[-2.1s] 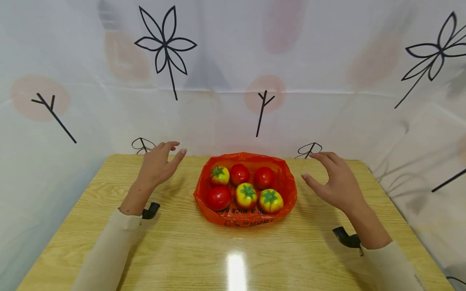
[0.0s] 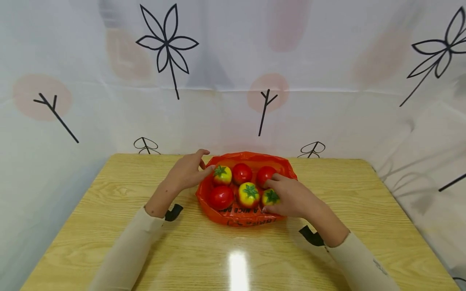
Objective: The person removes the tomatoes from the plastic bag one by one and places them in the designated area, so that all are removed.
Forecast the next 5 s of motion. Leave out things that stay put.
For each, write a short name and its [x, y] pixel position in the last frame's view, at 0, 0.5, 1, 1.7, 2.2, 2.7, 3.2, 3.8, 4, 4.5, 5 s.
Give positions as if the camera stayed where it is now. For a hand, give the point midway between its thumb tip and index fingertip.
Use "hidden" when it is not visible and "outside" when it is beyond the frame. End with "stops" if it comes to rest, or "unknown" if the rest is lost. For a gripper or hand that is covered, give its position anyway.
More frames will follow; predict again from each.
yellow-red tomato with green stem: [272, 198] [272, 197] [277, 187] [291, 177] [305, 167] [316, 163] [316, 165] [310, 171] [310, 170] [308, 172] [307, 172]
right hand: [271, 201] [273, 200] [274, 190] [289, 178] [305, 167] [318, 162] [317, 164] [312, 169] [312, 170] [313, 169] [310, 164]

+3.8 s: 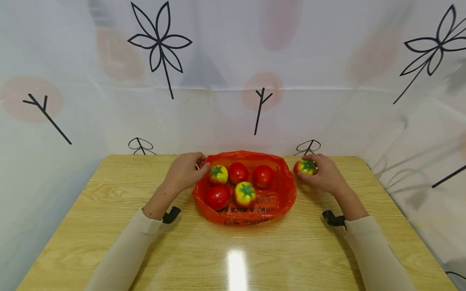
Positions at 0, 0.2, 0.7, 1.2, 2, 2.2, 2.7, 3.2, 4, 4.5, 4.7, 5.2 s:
yellow-red tomato with green stem: [245, 194] [245, 194] [245, 194] [245, 194] [245, 194] [245, 194] [245, 194] [245, 194] [247, 197] [247, 196] [247, 194] [254, 187]
right hand: [308, 168] [308, 168] [308, 167] [306, 162] [286, 168] [278, 173] [260, 185] [250, 192] [249, 199] [249, 200] [250, 198] [256, 191]

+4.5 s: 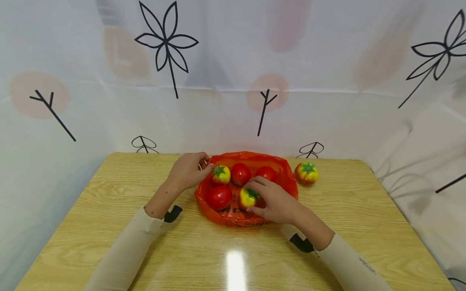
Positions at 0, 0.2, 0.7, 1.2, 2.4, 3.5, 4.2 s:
yellow-red tomato with green stem: [249, 197] [250, 195] [257, 188] [270, 178] [310, 161] [330, 161] [332, 167]
right hand: [252, 201] [252, 199] [259, 192] [273, 182] [314, 163] [335, 161] [336, 167]

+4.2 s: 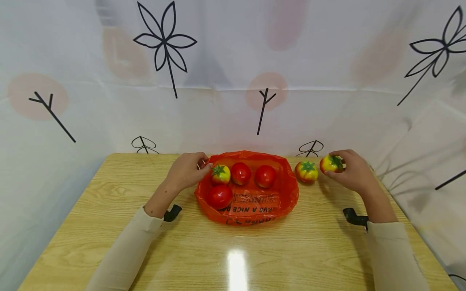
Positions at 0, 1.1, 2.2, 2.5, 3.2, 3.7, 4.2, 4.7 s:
right hand: [335, 166] [334, 170] [322, 160] [310, 162] [290, 170] [278, 176] [270, 177] [267, 181]

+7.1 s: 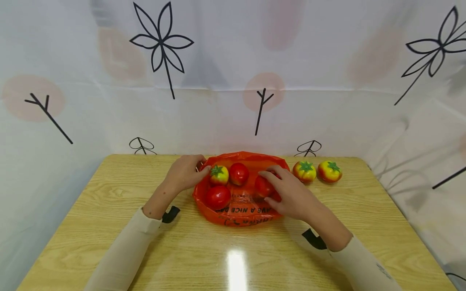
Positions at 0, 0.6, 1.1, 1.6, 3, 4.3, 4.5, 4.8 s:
red tomato: [264, 185] [275, 182] [289, 179] [308, 172] [341, 161] [354, 166] stops
right hand: [269, 188] [280, 185] [294, 180] [314, 175] [347, 162] [359, 166] [359, 167] [358, 169]

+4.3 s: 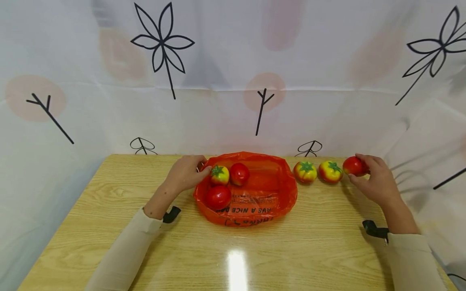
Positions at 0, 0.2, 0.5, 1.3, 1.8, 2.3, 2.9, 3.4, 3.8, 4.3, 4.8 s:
right hand: [360, 166] [360, 168] [359, 170] [359, 172] [357, 165] [346, 160] [327, 162] [308, 166] [294, 168] [277, 173] [262, 179]

